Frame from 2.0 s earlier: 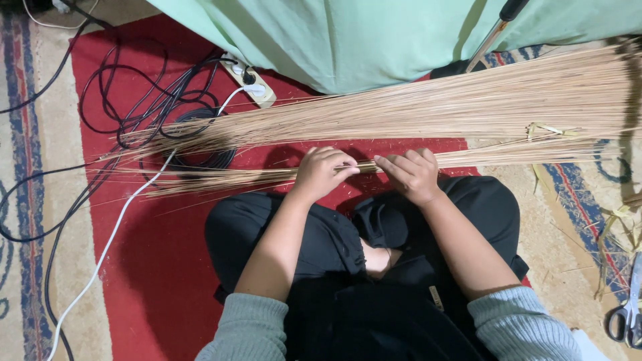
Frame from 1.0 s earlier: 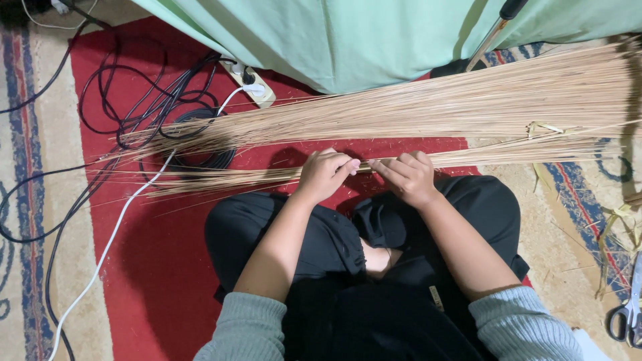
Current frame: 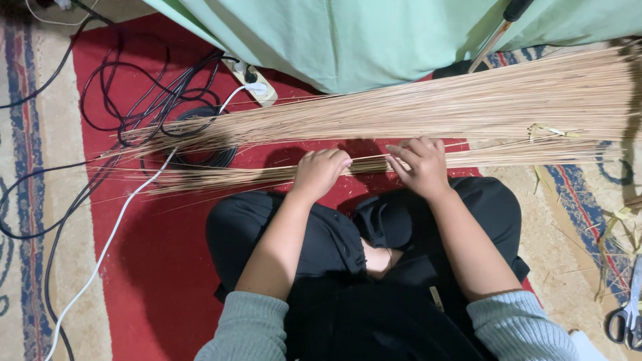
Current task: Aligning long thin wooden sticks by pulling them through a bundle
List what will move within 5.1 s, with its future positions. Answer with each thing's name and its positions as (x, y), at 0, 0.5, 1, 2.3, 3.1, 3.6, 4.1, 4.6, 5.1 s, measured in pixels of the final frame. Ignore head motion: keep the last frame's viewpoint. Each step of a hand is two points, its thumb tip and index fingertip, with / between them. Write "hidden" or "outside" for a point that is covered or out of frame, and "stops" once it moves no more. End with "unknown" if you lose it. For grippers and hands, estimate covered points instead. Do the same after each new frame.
long thin wooden stick: (368, 157) (368, 155) (367, 159) (366, 159) (366, 150) (355, 143) (370, 140) (368, 150) hidden
left hand: (348, 164)/(345, 163) (347, 159)/(347, 155) (349, 164)/(348, 156) (353, 165)/(354, 159) (347, 157)/(345, 156) (296, 153)/(295, 151) (103, 220)/(111, 217) (336, 149)/(341, 147) (327, 167)/(330, 170)
right hand: (388, 156)/(388, 150) (391, 156)/(388, 153) (387, 158)/(386, 158) (383, 161)/(376, 156) (414, 152)/(406, 139) (422, 141)/(414, 136) (416, 136)/(413, 137) (382, 151)/(377, 150) (427, 159)/(426, 156)

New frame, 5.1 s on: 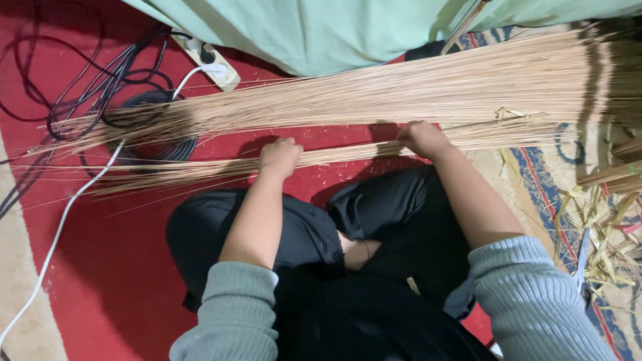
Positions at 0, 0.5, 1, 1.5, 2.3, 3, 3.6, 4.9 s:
long thin wooden stick: hidden hidden hidden hidden hidden (316, 126) (326, 127) (339, 128)
left hand: (296, 155)/(300, 157) (302, 158)/(304, 154) (303, 133)/(300, 125) (313, 128)/(305, 126) (320, 103)/(323, 99) (307, 129)/(300, 128) (297, 137)/(295, 135) (273, 133)/(270, 131)
right hand: (398, 142)/(397, 140) (387, 151)/(384, 143) (382, 116)/(383, 111) (377, 117)/(381, 116) (385, 96)/(383, 93) (322, 126)/(316, 123) (348, 123)/(347, 122) (398, 124)/(400, 120)

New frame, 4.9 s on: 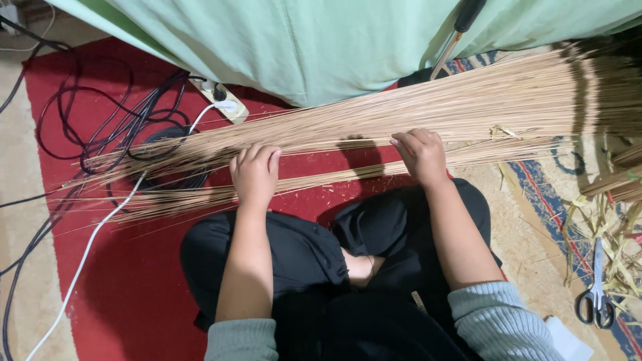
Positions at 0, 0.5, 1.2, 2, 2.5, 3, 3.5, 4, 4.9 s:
long thin wooden stick: (339, 147) (342, 155) (345, 161) (346, 162) (350, 157) (349, 160) stops
left hand: (279, 154)/(277, 153) (305, 161)/(300, 162) (328, 169)/(323, 170) (328, 171)/(328, 168) (325, 164)/(323, 164) (329, 167)/(328, 165) (325, 164)/(324, 164) (325, 162)/(322, 163) (329, 164)/(325, 159)
right hand: (394, 141)/(395, 137) (381, 154)/(391, 156) (366, 160)/(367, 157) (366, 162)/(363, 159) (389, 154)/(384, 150) (374, 160)/(371, 149) (372, 162)/(370, 157) (370, 158)/(367, 156) (366, 160)/(363, 159)

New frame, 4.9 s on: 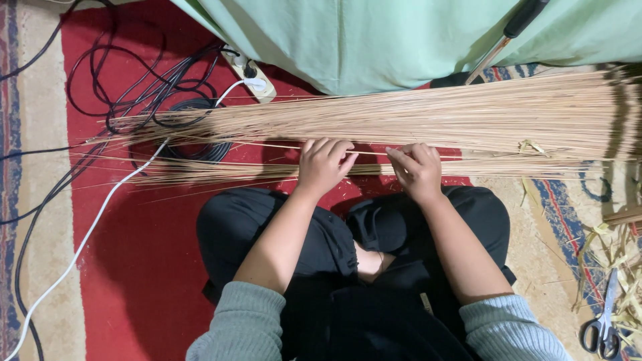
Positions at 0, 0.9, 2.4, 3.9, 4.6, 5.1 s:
long thin wooden stick: (370, 152) (369, 157) (369, 172) stops
left hand: (354, 154)/(352, 148) (352, 152)/(348, 154) (347, 174)/(347, 175) (347, 169)/(346, 170) (344, 170)/(339, 171) (344, 174)/(340, 174)
right hand: (391, 156)/(389, 154) (390, 156)/(388, 156) (386, 171)/(385, 172) stops

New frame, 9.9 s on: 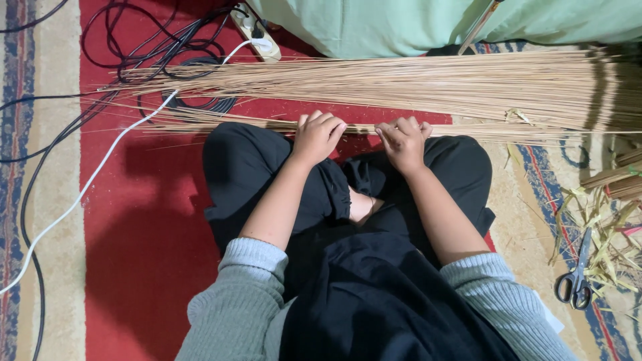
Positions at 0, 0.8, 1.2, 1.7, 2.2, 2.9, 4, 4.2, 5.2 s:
long thin wooden stick: hidden hidden hidden hidden hidden hidden hidden (359, 106) (344, 108)
left hand: (344, 127)/(342, 128) (335, 126)/(335, 128) (337, 127)/(336, 129) (336, 124)/(333, 129) (350, 134)/(344, 133) (293, 122)/(294, 126) (332, 107)/(323, 102) (355, 106)/(348, 106) (306, 106)/(304, 104)
right hand: (378, 132)/(379, 130) (380, 129)/(381, 127) (382, 127)/(383, 126) (381, 128)/(382, 127) (375, 133)/(377, 132) (398, 132)/(397, 131) (383, 110)/(379, 108) (371, 110)/(365, 104) (392, 116)/(392, 114)

